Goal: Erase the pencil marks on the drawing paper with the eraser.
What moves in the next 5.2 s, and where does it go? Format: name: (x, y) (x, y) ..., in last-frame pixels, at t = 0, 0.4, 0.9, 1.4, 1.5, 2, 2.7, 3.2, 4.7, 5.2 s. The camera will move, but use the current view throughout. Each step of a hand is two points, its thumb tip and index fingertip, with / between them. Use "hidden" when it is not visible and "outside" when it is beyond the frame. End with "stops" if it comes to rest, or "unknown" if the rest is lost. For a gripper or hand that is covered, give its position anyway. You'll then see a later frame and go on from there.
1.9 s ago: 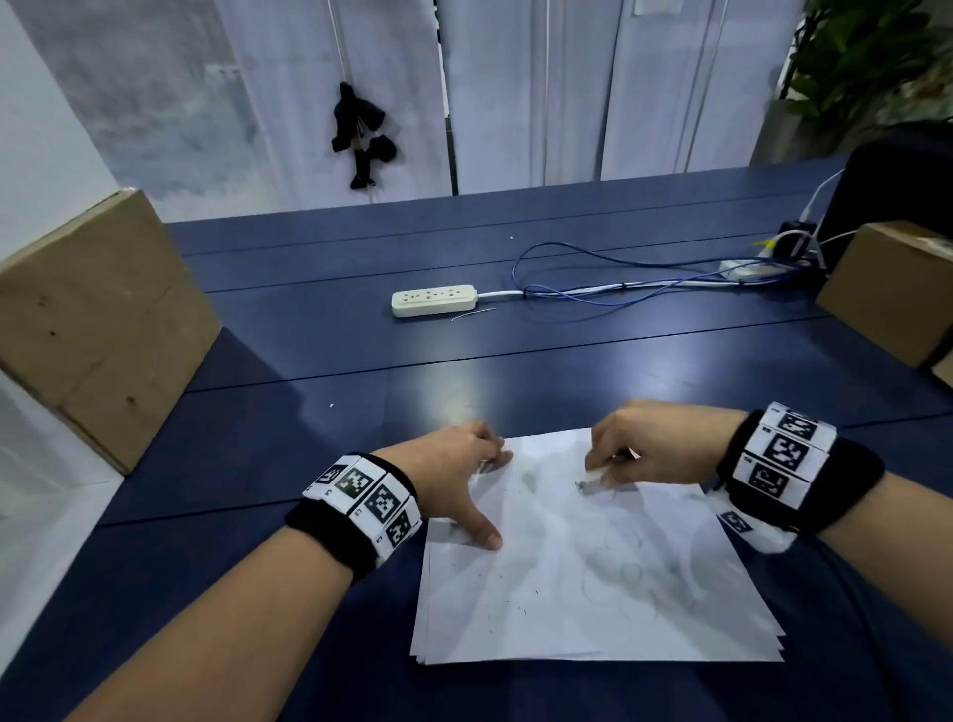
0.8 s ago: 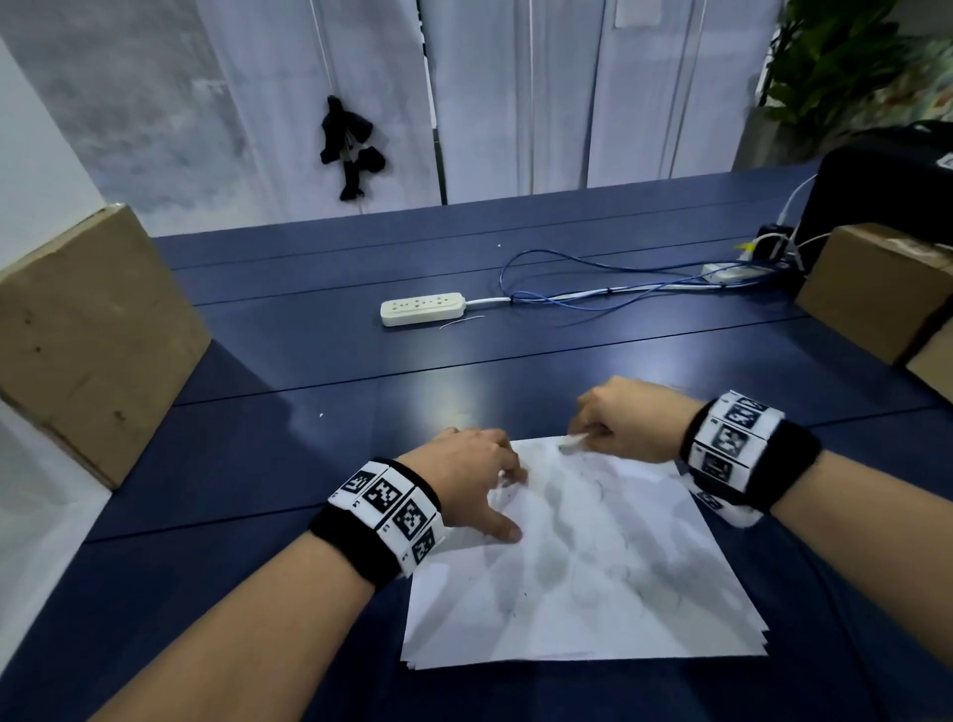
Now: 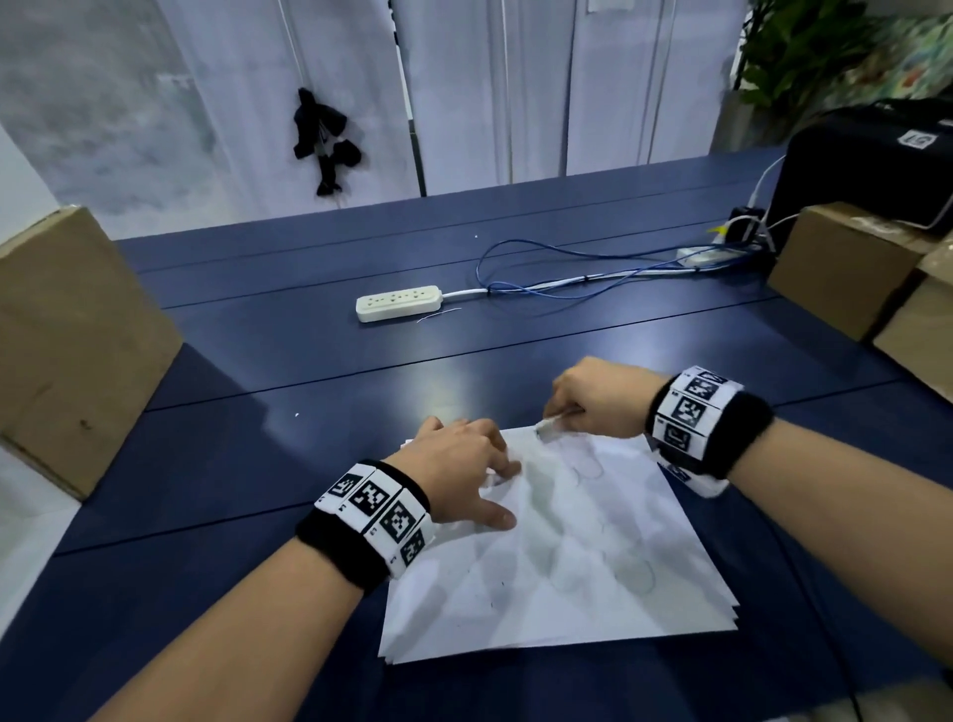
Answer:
small white eraser: (548, 427) (551, 416) (559, 435) (570, 478) (562, 461) (554, 413) (571, 447) (561, 413) (581, 482) (588, 495)
right hand: (543, 432)/(552, 429) (539, 422)/(558, 423) (558, 441)/(565, 442) (563, 482)/(590, 475) (560, 455)/(568, 457) (551, 418)/(566, 423) (565, 450)/(572, 449) (558, 416)/(572, 419) (570, 486)/(589, 483) (583, 502)/(589, 497)

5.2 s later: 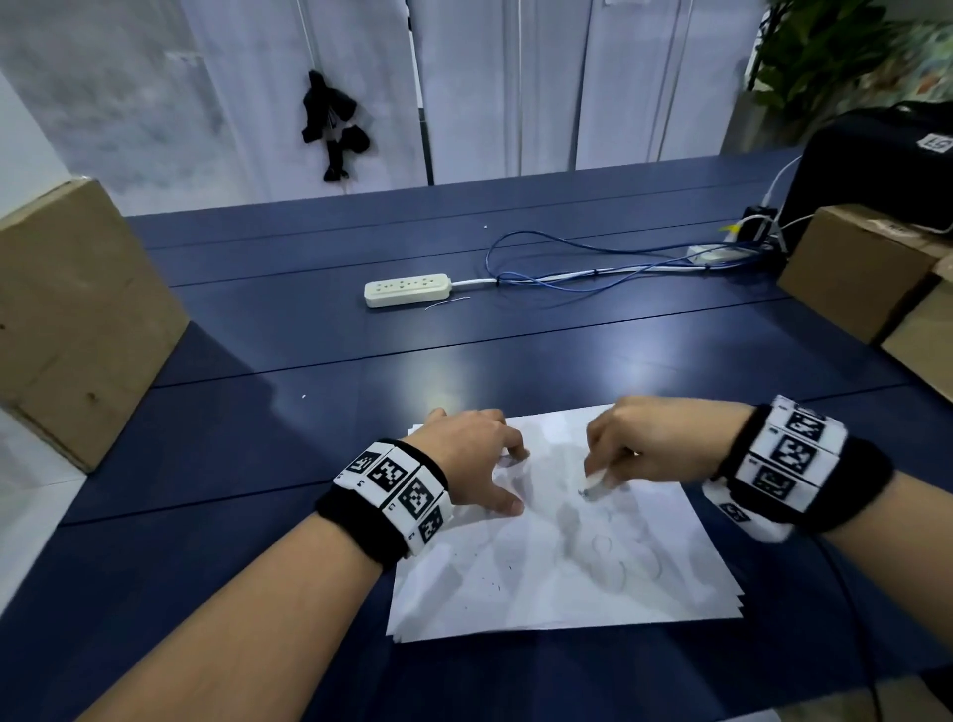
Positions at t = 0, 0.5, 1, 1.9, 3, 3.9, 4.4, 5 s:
small white eraser: (594, 484) (592, 455) (582, 409) (574, 409) (601, 479) (592, 439) (590, 406) (611, 451)
left hand: (523, 507)/(518, 459) (524, 505)/(521, 456) (527, 506)/(538, 451) (523, 506)/(532, 452) stops
right hand: (590, 491)/(595, 487) (584, 461)/(596, 453) (580, 414)/(596, 419) (575, 410)/(585, 412) (595, 484)/(603, 481) (585, 447)/(598, 442) (583, 412)/(605, 413) (607, 456)/(611, 456)

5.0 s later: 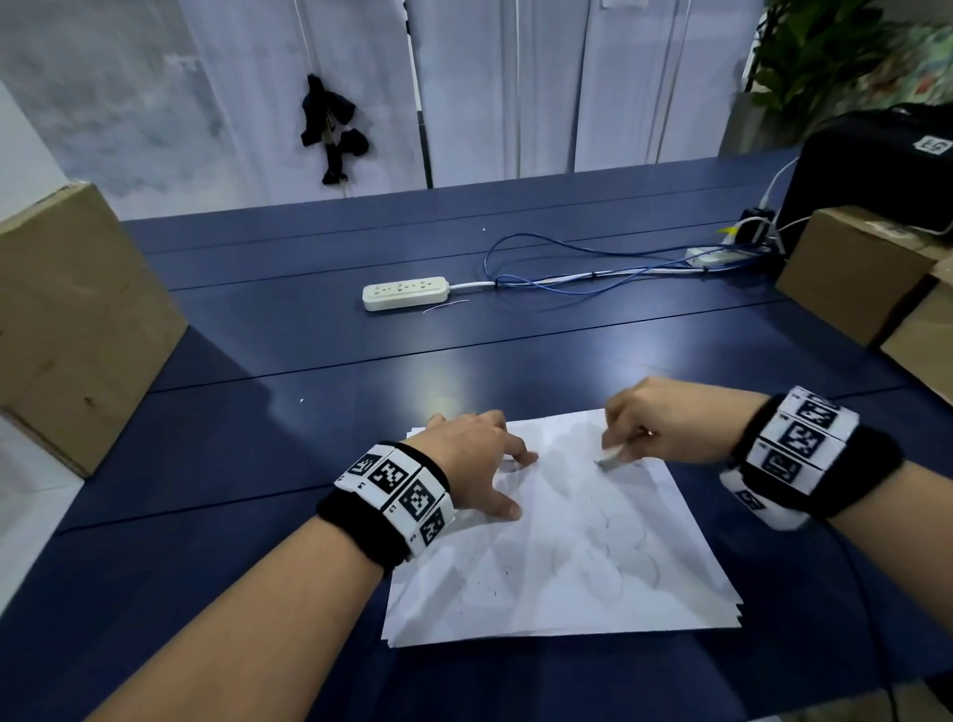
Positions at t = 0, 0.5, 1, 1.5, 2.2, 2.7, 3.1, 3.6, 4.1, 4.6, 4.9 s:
small white eraser: (610, 456) (606, 447) (601, 417) (608, 440) (612, 424) (615, 452) (608, 449) (623, 488) (612, 459) (616, 475) (620, 480)
left hand: (521, 511)/(529, 457) (521, 512)/(528, 459) (522, 513)/(530, 460) (521, 513)/(529, 458) (524, 510)/(532, 457) (521, 511)/(528, 457) (521, 511)/(527, 458) (522, 512)/(529, 458) (523, 511)/(530, 457) (521, 509)/(531, 453) (528, 531)/(540, 484)
right hand: (607, 460)/(611, 460) (604, 446)/(602, 447) (600, 421)/(607, 424) (607, 442)/(619, 442) (609, 430)/(632, 433) (613, 456)/(627, 455) (608, 452)/(617, 454) (616, 488)/(629, 489) (601, 464)/(623, 461) (612, 474)/(630, 476) (610, 475)/(637, 479)

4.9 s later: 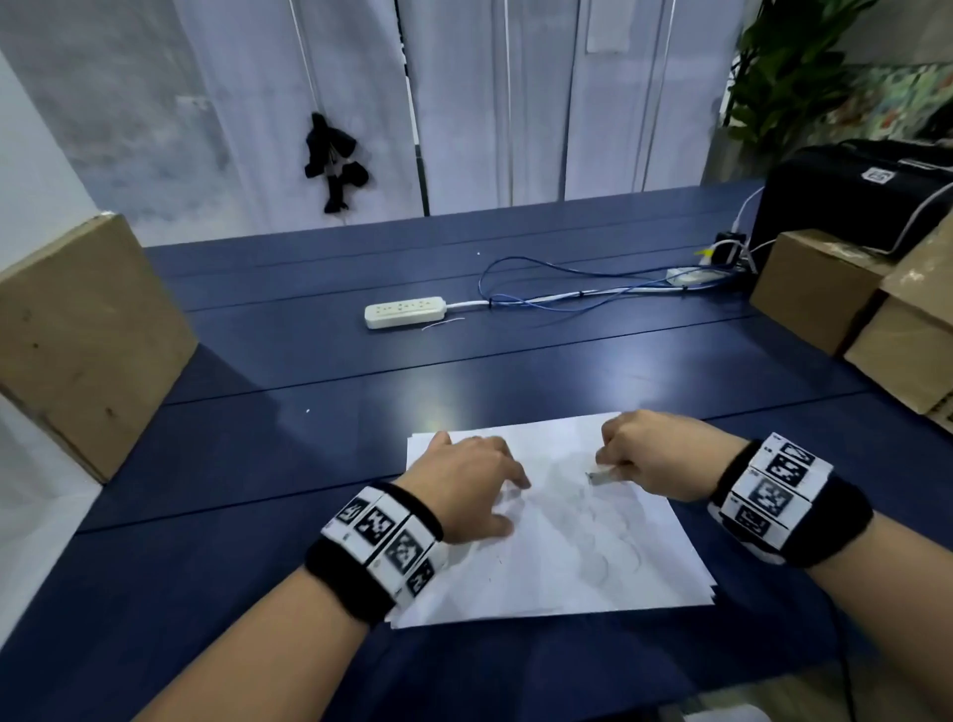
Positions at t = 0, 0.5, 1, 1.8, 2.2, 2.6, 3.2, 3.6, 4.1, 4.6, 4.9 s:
small white eraser: (603, 475) (552, 514) (546, 518) (550, 522) (552, 529) (560, 541) (561, 498) (564, 496) (570, 535) (566, 573) (573, 514)
left hand: (518, 520)/(529, 479) (516, 580)/(505, 522) stops
right hand: (593, 470)/(618, 474) (551, 517)/(539, 514) (556, 521)/(544, 522) (562, 524)/(559, 526) (569, 530)/(571, 532) (577, 538)/(582, 542) (574, 501)/(591, 503) (579, 505)/(599, 503) (586, 536)/(590, 539) (588, 579)/(582, 580) (590, 516)/(598, 520)

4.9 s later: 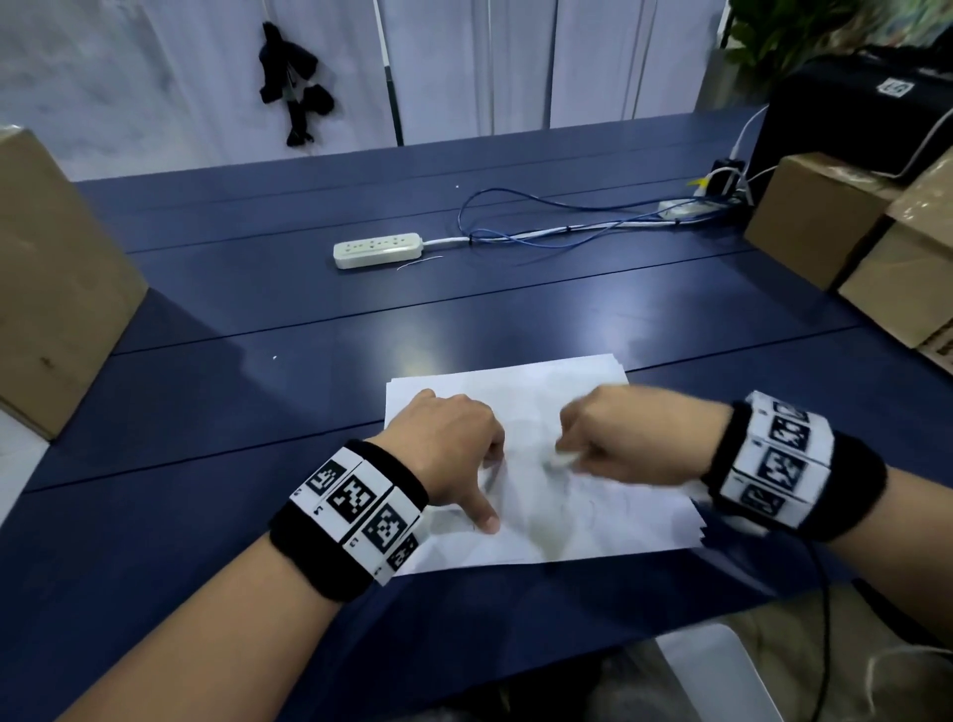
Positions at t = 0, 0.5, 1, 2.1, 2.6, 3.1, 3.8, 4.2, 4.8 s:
small white eraser: (561, 460) (568, 513) (577, 517) (566, 446) (577, 508) (594, 524) (587, 496) (589, 489) (585, 473)
left hand: (502, 530)/(485, 466) (500, 532)/(487, 468) (503, 529)/(508, 462) (530, 514)/(507, 458) (533, 518)/(498, 463) (532, 519)/(497, 465) (531, 518)/(498, 462) stops
right hand: (579, 462)/(586, 465) (580, 512)/(577, 516) (587, 523)/(580, 526) (583, 448)/(593, 448) (594, 506)/(590, 508) (607, 526)/(591, 526) (603, 495)/(602, 500) (594, 488)/(595, 492) (597, 474)/(601, 478)

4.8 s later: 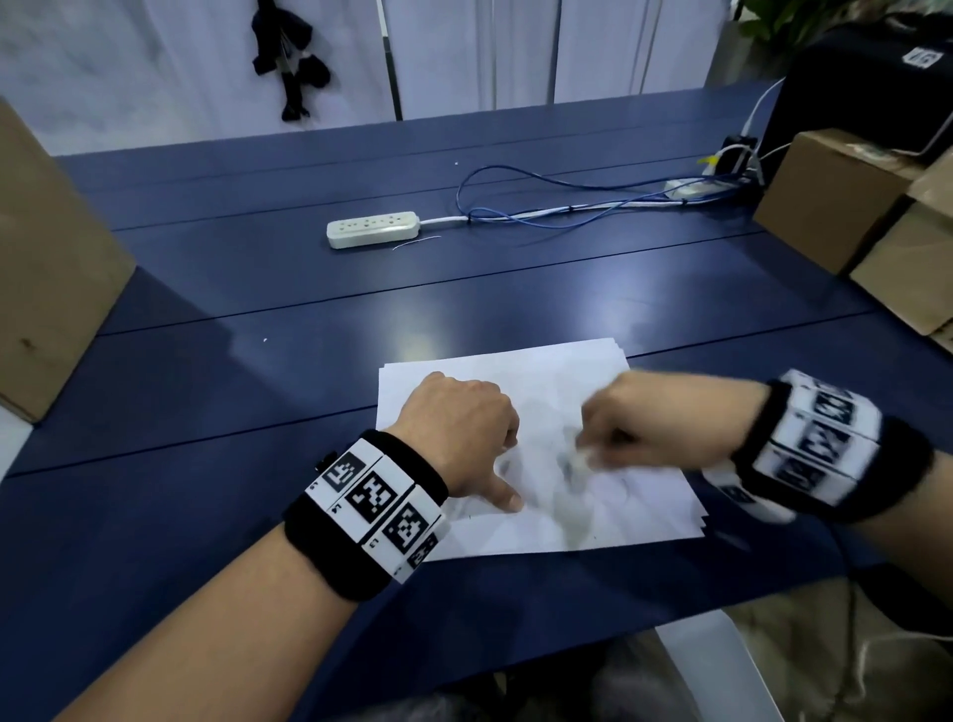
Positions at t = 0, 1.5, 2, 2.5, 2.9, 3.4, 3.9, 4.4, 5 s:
small white eraser: (582, 460) (601, 502) (598, 486) (587, 430) (593, 455) (592, 424) (596, 418) (615, 482) (606, 464)
left hand: (531, 504)/(500, 446) (528, 503)/(508, 448) (532, 502)/(545, 439) (532, 496)/(549, 437) (530, 498)/(547, 438) (531, 496)/(548, 437) (530, 496)/(544, 438) stops
right hand: (594, 461)/(598, 464) (608, 500)/(601, 500) (610, 484)/(618, 487) (600, 435)/(612, 441) (612, 451)/(615, 453) (602, 430)/(617, 424) (607, 427)/(622, 420) (622, 476)/(633, 474) (620, 460)/(633, 457)

